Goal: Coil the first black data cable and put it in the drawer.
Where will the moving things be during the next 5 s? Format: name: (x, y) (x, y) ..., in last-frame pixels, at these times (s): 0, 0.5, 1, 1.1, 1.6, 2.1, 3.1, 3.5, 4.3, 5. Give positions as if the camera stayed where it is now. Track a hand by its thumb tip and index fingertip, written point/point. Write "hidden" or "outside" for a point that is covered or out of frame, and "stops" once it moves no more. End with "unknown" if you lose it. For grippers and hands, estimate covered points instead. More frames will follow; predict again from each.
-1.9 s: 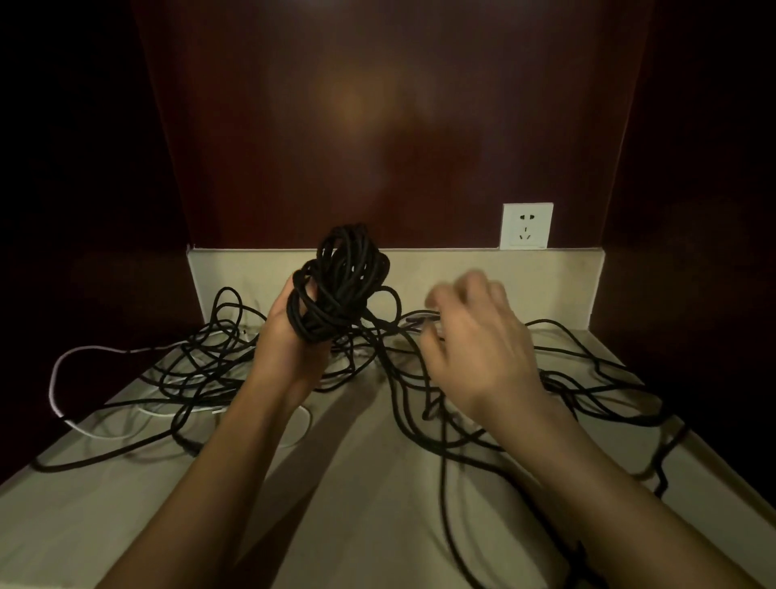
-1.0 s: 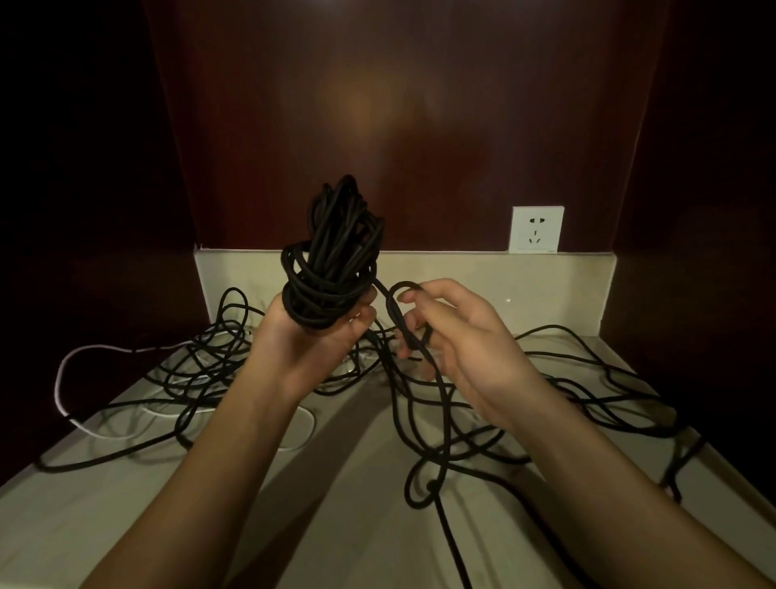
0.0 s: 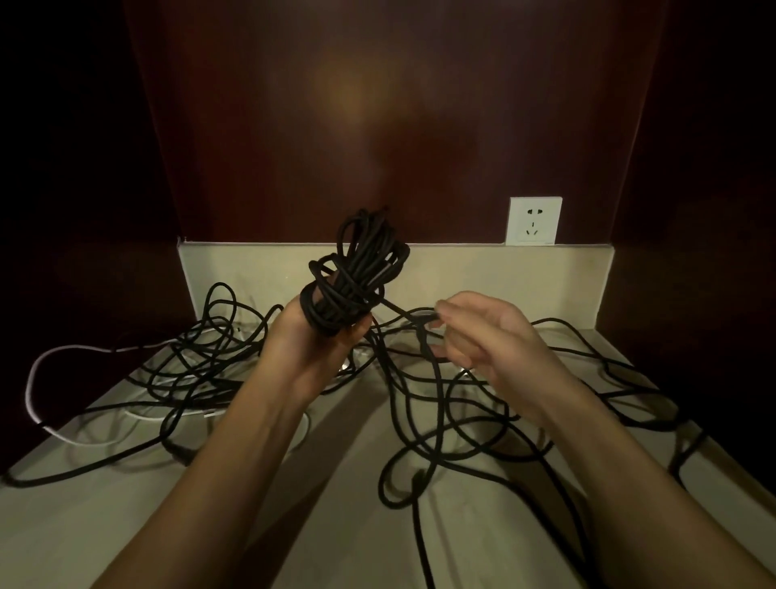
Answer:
black braided data cable: (355, 274) (368, 288) (330, 255) (339, 263) (363, 288) (356, 286) (373, 362) (335, 337) (362, 303) (339, 274)
left hand: (345, 293)/(354, 279) (359, 287)/(379, 281) (336, 274)/(353, 255) (340, 275)/(357, 257) (358, 288)/(384, 281) (348, 300)/(370, 286) (384, 361)/(391, 348) (331, 317)/(351, 317) (345, 306)/(370, 297) (331, 281)/(339, 271)
right hand: (434, 305)/(433, 332) (442, 274)/(434, 305) (427, 374)/(412, 394) (438, 358)/(415, 374) (409, 349)/(417, 329) (424, 366)/(413, 379) (418, 345)/(419, 339) (476, 300)/(494, 332) (381, 388)/(393, 405) (430, 416)/(407, 416)

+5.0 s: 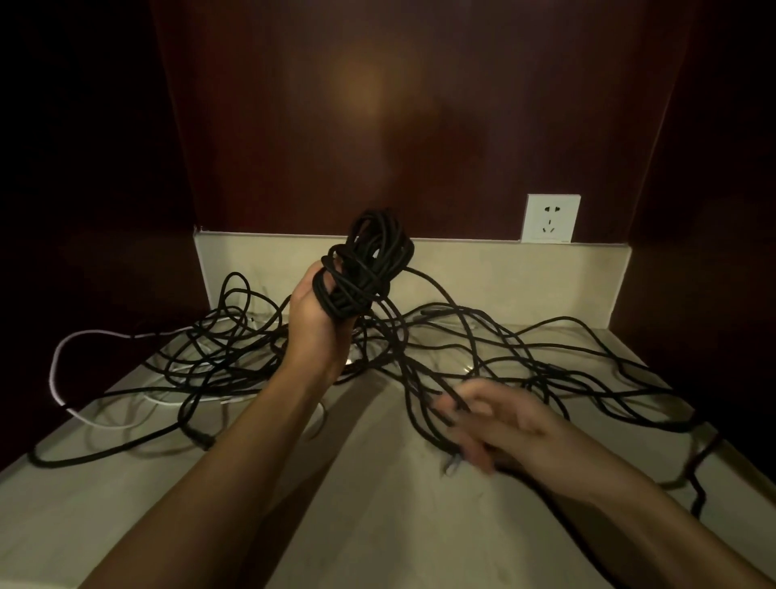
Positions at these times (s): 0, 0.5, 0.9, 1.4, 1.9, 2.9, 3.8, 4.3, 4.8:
black braided data cable: (363, 265) (385, 266) (393, 270) (359, 263) (374, 276) (426, 146) (357, 208) (427, 183) (398, 138)
left hand: (353, 272)/(361, 262) (360, 261)/(373, 258) (364, 263)/(375, 261) (332, 270)/(340, 264) (350, 270)/(360, 269) (398, 166)/(423, 146) (319, 208)/(326, 199) (381, 181)/(388, 177) (348, 128)/(354, 111)
right hand: (452, 408)/(429, 408) (502, 355)/(491, 383) (501, 379)/(469, 397) (587, 398)/(546, 409) (619, 350)/(596, 383) (436, 334)/(431, 318) (624, 331)/(596, 321) (503, 216)/(538, 201) (453, 361)/(441, 393)

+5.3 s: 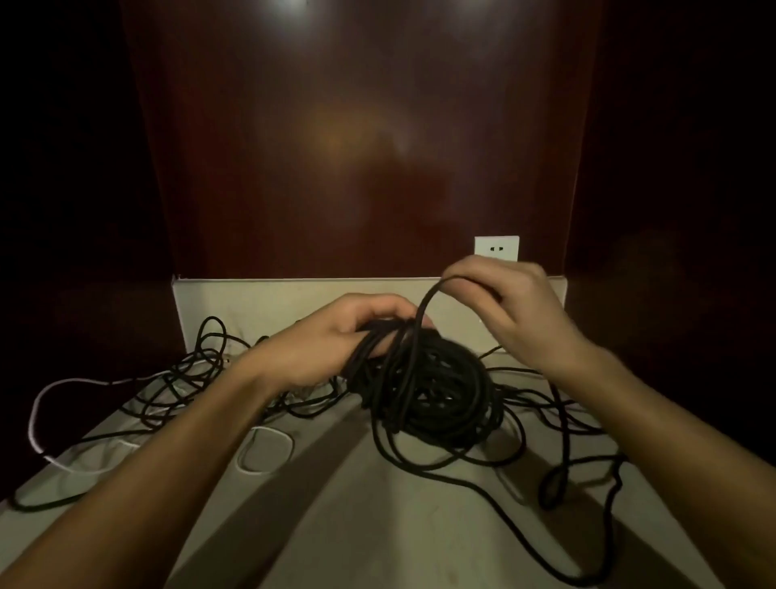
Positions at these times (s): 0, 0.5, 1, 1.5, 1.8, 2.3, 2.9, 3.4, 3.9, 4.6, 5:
black braided data cable: (422, 384) (402, 291) (378, 395) (364, 316) (333, 334) (343, 395) (367, 392) (373, 300) (363, 226) (339, 375) (334, 332)
left hand: (412, 336)/(427, 333) (374, 282)/(379, 261) (371, 357)/(384, 352) (342, 307)/(350, 293) (303, 315)/(295, 300) (325, 368)/(341, 355) (345, 373)/(362, 337) (339, 299)/(335, 275) (313, 232)/(309, 192) (342, 338)/(352, 321) (324, 354)/(322, 308)
right hand: (445, 277)/(439, 283) (389, 356)/(388, 362) (423, 373)/(444, 368) (359, 377)/(358, 387) (359, 419)/(352, 434) (399, 379)/(415, 379) (353, 328)/(354, 351) (367, 375)/(354, 386) (395, 358)/(392, 324) (363, 294)/(399, 288) (358, 378)/(341, 376)

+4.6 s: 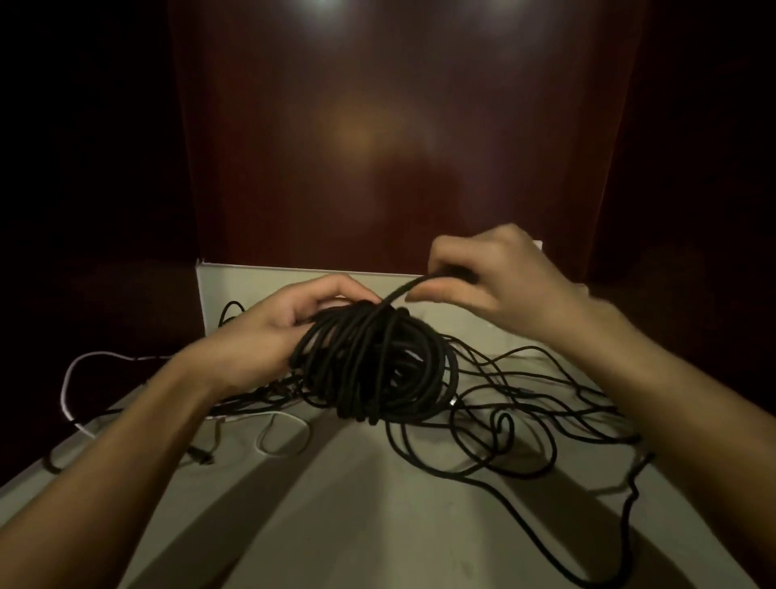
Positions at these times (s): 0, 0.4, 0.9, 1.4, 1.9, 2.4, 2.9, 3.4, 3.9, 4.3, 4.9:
black braided data cable: (373, 362) (366, 321) (347, 368) (345, 402) (351, 423) (363, 438) (366, 471) (370, 439) (359, 438) (351, 439) (329, 447)
left hand: (380, 325)/(389, 310) (357, 341)/(355, 296) (316, 385)/(311, 351) (332, 413)/(323, 375) (321, 442)/(329, 409) (358, 484)/(354, 426) (378, 487)/(358, 410) (379, 460)/(360, 386) (355, 398)/(341, 366) (372, 470)/(370, 375) (357, 517)/(363, 390)
right hand: (402, 284)/(434, 281) (386, 367)/(370, 364) (384, 434)/(362, 434) (340, 492)/(381, 439) (347, 504)/(389, 421) (370, 476)/(408, 434) (396, 469)/(430, 436) (400, 414)/(430, 433) (384, 396)/(399, 418) (392, 404)/(380, 412) (396, 380)/(379, 423)

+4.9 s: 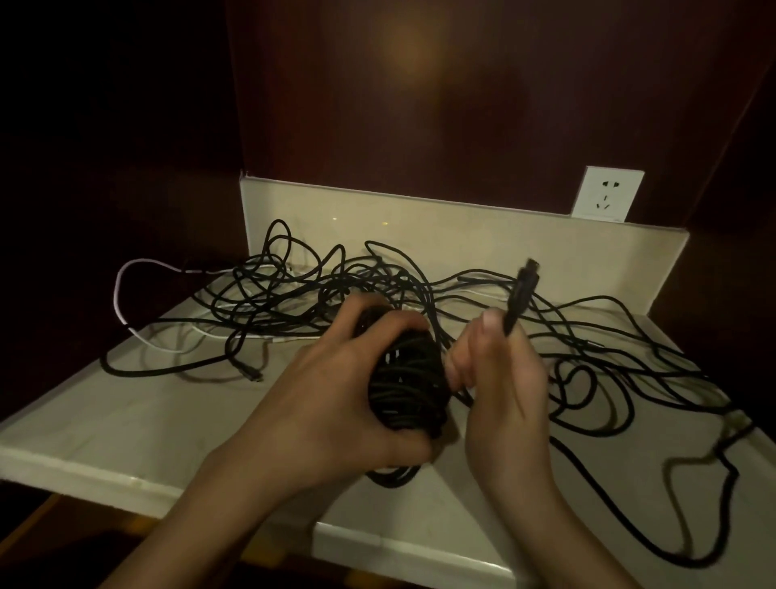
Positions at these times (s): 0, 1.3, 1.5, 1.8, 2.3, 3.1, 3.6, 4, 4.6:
black braided data cable: (406, 385) (407, 360) (416, 363) (425, 359) (433, 350) (385, 302) (393, 322) (391, 341) (406, 401)
left hand: (439, 466)/(445, 325) (431, 339)/(406, 274) (424, 309)/(406, 278) (437, 337)/(432, 311) (428, 366)/(458, 369) (364, 296)/(345, 260) (357, 334)/(364, 278) (379, 355)/(383, 291) (396, 361)/(409, 276)
right hand: (497, 316)/(466, 364) (409, 356)/(441, 300) (428, 328)/(444, 319) (466, 315)/(471, 345) (426, 365)/(476, 336) (539, 302)/(512, 338) (515, 282)/(478, 308) (420, 296)/(405, 292) (415, 300)/(409, 295)

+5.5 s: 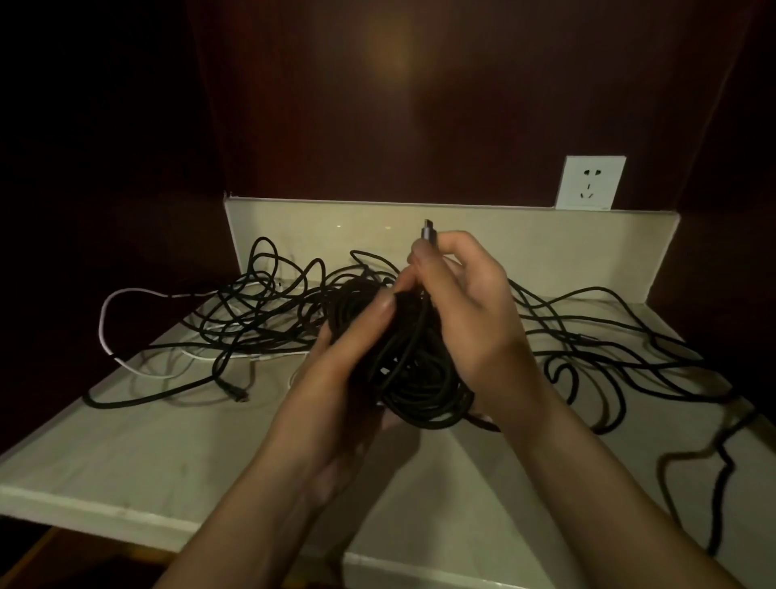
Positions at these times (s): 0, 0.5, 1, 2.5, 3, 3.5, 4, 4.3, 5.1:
black braided data cable: (400, 352) (397, 335) (374, 311) (355, 300) (374, 341) (389, 329) (402, 353) (407, 365) (390, 356)
left hand: (394, 292)/(424, 279) (384, 308)/(408, 293) (361, 271)/(379, 265) (385, 287)/(356, 259) (376, 305)/(399, 301) (301, 271)/(378, 278) (373, 290)/(387, 288) (385, 319)/(400, 328) (372, 329)/(388, 332)
right hand: (421, 243)/(407, 264) (477, 245)/(474, 226) (449, 288)/(446, 283) (451, 304)/(416, 283) (417, 331)/(402, 343) (387, 329)/(411, 295) (422, 343)/(417, 312) (421, 334)/(417, 309) (392, 314)/(396, 319)

